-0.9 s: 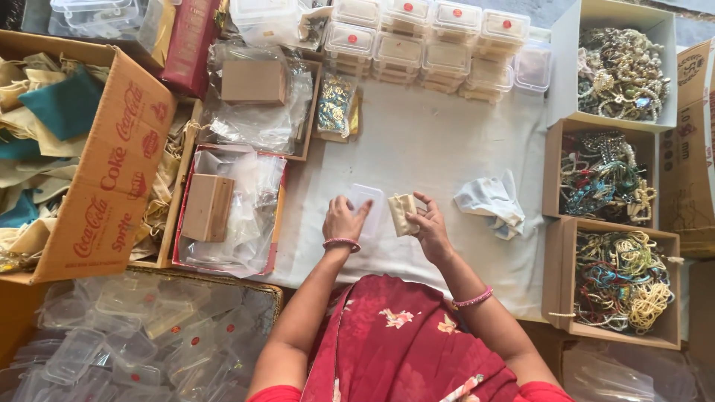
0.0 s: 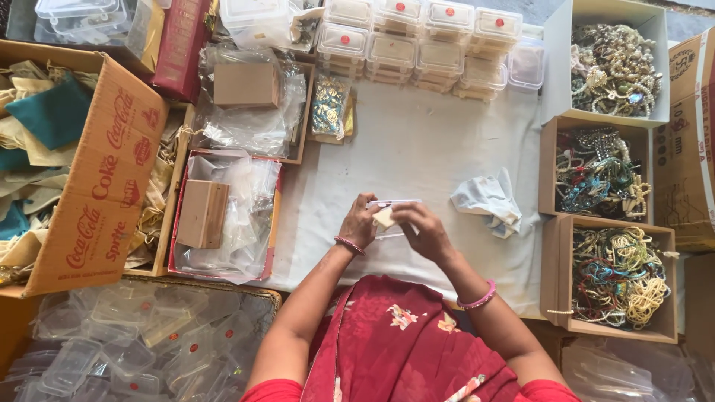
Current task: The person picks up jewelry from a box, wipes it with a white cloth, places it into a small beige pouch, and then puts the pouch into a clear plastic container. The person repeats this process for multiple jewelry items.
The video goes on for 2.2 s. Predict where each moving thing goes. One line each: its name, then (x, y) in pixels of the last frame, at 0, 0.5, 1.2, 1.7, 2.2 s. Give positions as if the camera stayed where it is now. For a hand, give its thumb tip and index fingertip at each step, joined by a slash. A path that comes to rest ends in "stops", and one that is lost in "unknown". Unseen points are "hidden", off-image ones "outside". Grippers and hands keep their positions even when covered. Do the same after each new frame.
small clear plastic container: (391, 217) (392, 211) (389, 213) (397, 196) (464, 62)
left hand: (374, 220)/(384, 206) (372, 223)/(376, 214) (370, 243)/(380, 213) (377, 225)/(375, 196) (369, 234)/(366, 208)
right hand: (400, 220)/(395, 212) (393, 234)/(390, 223) (395, 241)/(402, 213) (408, 208)/(401, 194) (471, 87)/(478, 62)

